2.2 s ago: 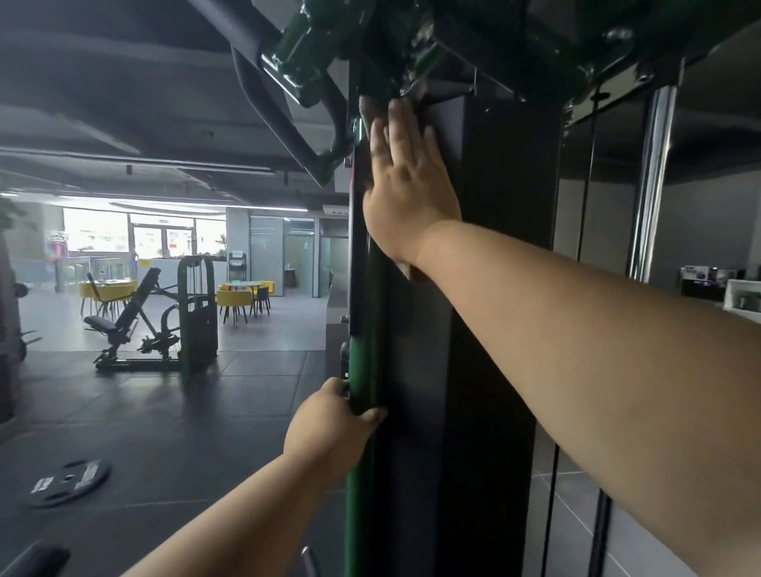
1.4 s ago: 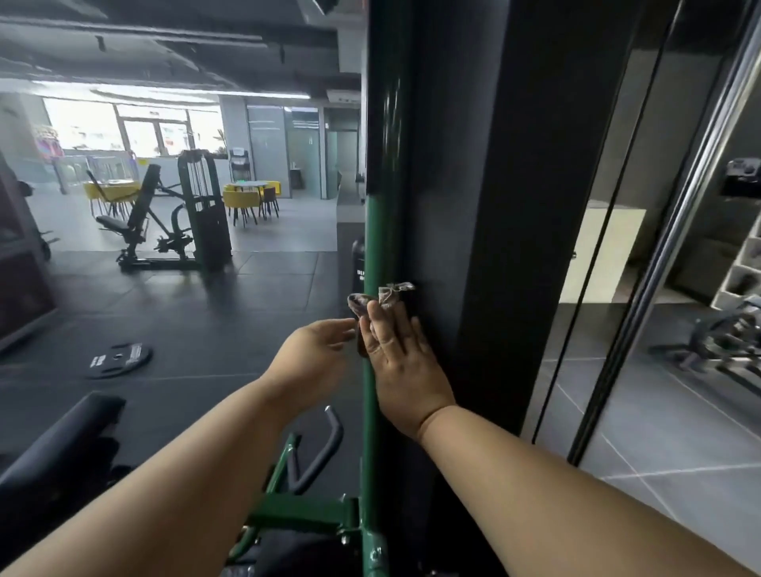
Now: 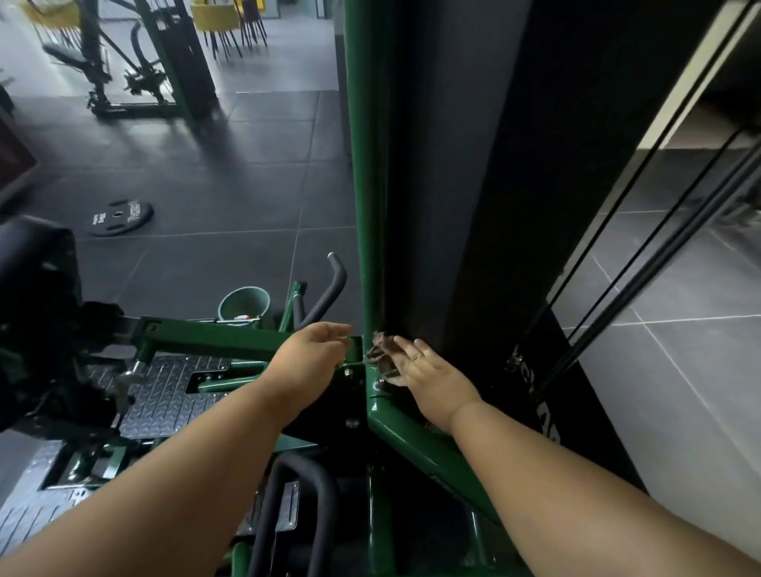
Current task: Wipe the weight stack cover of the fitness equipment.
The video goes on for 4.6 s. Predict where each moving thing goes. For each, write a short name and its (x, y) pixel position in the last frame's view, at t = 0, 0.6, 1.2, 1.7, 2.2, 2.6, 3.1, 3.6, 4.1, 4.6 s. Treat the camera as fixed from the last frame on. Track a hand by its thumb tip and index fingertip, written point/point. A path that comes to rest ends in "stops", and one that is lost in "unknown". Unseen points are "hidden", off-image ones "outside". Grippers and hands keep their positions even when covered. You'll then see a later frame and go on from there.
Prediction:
grey-brown cleaning cloth: (385, 356) (459, 242) (467, 368) (507, 335) (557, 269) (601, 142) outside outside outside hidden
left hand: (345, 352)/(358, 335) (381, 310)/(388, 288) (392, 275)/(366, 270) (404, 289)/(370, 277) (405, 289)/(369, 281) (395, 281)/(368, 277) (393, 271)/(386, 279) (405, 164)/(374, 153) (397, 154)/(362, 147) outside/(370, 13)
right hand: (409, 379)/(381, 356) (455, 289)/(455, 242) (474, 358)/(477, 369) (531, 328)/(534, 335) (508, 268)/(567, 261) (472, 183)/(554, 118) (525, 69)/outside outside outside unknown

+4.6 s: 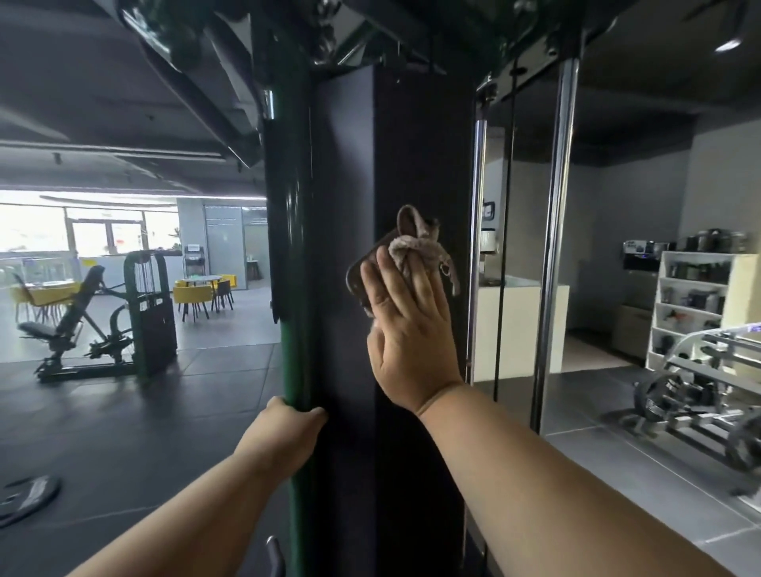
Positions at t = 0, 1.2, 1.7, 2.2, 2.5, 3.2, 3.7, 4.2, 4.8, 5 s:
grey-brown cleaning cloth: (404, 256) (403, 170) (391, 132) (409, 96) (414, 107) (420, 78) (362, 51) (387, 68) (295, 69) (306, 121)
left hand: (323, 413)/(300, 416) (315, 379)/(289, 389) unknown
right hand: (380, 314)/(374, 257) (373, 232)/(368, 172) (361, 206)/(353, 147) (371, 168)/(367, 116) (374, 178)/(373, 127) (373, 140)/(380, 77) (337, 148)/(334, 97) (339, 157)/(344, 93) (295, 137)/(283, 64) (303, 173)/(286, 115)

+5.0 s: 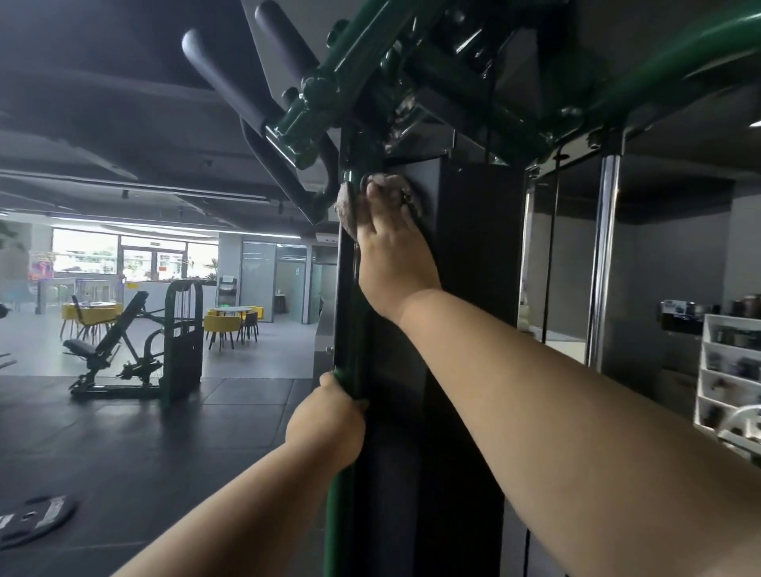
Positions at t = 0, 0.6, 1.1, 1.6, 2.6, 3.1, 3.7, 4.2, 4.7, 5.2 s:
grey-brown cleaning cloth: (380, 200) (482, 204) (514, 278) (515, 372) hidden hidden outside outside outside (716, 507)
left hand: (356, 395)/(338, 390) (350, 402)/(337, 392) (358, 398)/(335, 398) (362, 408)/(339, 406) unknown
right hand: (374, 242)/(363, 193) (482, 259)/(494, 192) (503, 299)/(522, 268) (513, 369)/(501, 372) unknown

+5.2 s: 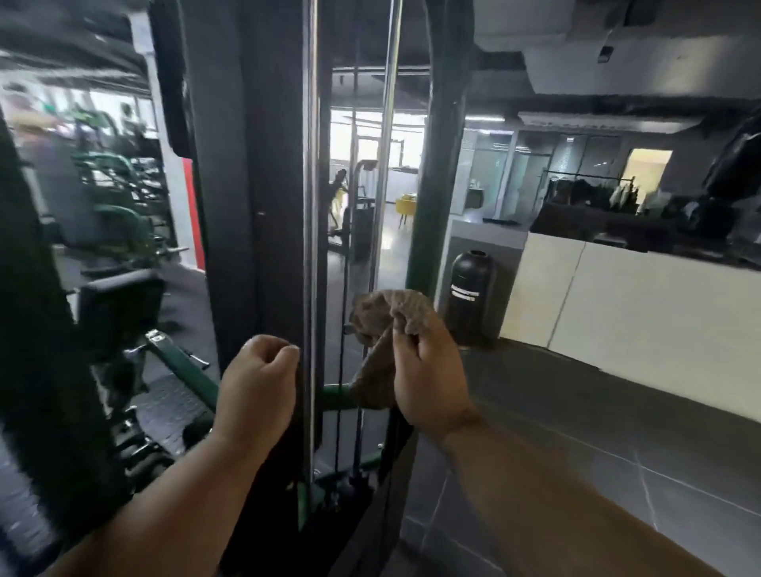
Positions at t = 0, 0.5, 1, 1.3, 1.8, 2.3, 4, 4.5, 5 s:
grey-brown cleaning cloth: (383, 331) (362, 328) (341, 228) (336, 187) (341, 230) (326, 230) hidden hidden (332, 107)
left hand: (291, 346)/(299, 352) (270, 354)/(276, 353) (275, 325)/(278, 324) (297, 269)/(288, 276) (291, 272)/(286, 280) (322, 230)/(311, 246) unknown
right hand: (400, 323)/(383, 303) (371, 318)/(350, 309) (358, 219)/(354, 202) (345, 169)/(346, 154) (348, 219)/(338, 221) (324, 230)/(335, 227) (346, 227)/(340, 219) (356, 197)/(354, 174) (387, 189)/(386, 166)

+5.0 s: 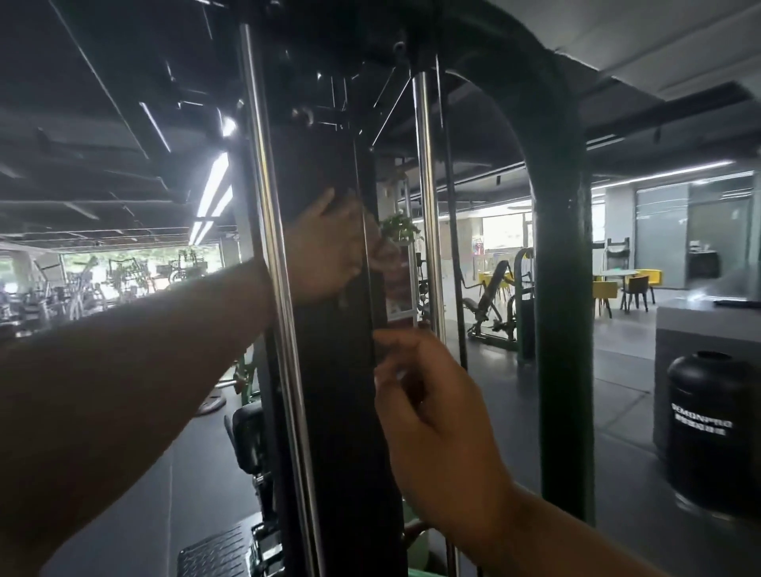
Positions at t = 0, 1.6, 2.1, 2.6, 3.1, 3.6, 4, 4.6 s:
grey-brown cleaning cloth: (375, 250) hidden (356, 454) outside (399, 559) outside outside outside
right hand: (384, 379)/(370, 349) (379, 511)/(364, 501) (373, 527)/(359, 528) (394, 575)/(372, 568) outside outside outside outside

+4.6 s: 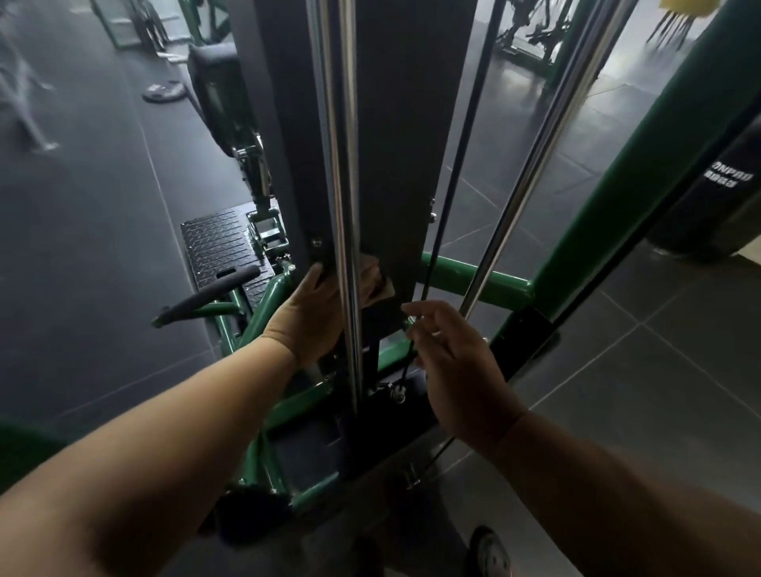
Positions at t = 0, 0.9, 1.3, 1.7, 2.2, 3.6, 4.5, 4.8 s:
grey-brown cleaning cloth: (375, 285) (300, 445) (284, 500) (286, 544) (338, 573) (273, 551) (259, 557) (249, 555)
left hand: (341, 308)/(372, 276) (292, 456)/(296, 456) (276, 515)/(273, 503) (267, 569)/(263, 555) outside/(319, 562) (301, 556)/(295, 544) outside outside
right hand: (416, 324)/(397, 309) (387, 363)/(371, 354) (389, 413)/(370, 408) (441, 443)/(422, 438) (392, 576)/(370, 521) (295, 540)/(263, 546) (275, 573)/(253, 547) (258, 573)/(245, 542)

